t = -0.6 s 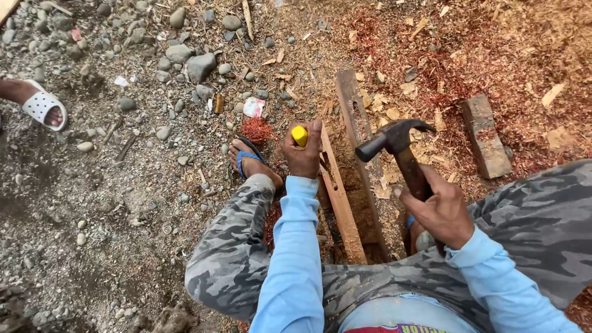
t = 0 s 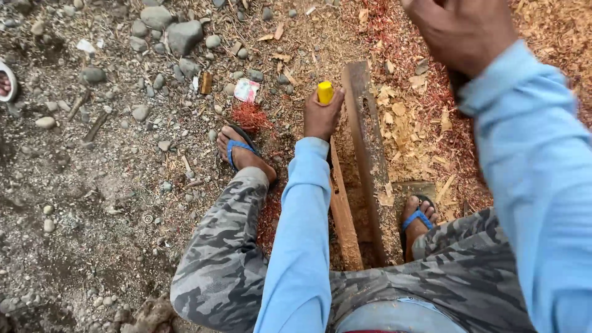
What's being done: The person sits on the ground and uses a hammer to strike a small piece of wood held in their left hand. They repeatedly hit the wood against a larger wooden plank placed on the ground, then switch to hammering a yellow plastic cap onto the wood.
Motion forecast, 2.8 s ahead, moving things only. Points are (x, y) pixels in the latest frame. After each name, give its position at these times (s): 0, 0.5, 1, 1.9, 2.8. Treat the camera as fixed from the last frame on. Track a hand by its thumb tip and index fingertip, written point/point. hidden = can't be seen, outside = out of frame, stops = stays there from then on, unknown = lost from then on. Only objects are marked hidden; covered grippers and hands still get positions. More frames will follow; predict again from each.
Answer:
claw hammer with dark wooden handle: (457, 79) (425, 60) (427, 67) (430, 79) (448, 118)
chisel with yellow cap: (325, 93) (322, 107) (324, 112) (324, 111) (307, 158)
left hand: (344, 92)/(339, 95) (339, 103)/(334, 107) (341, 109)/(337, 111) (342, 109)/(335, 113) (344, 151)/(334, 153)
right hand: (411, 14)/(422, 4) (379, 25)/(384, 15) unknown

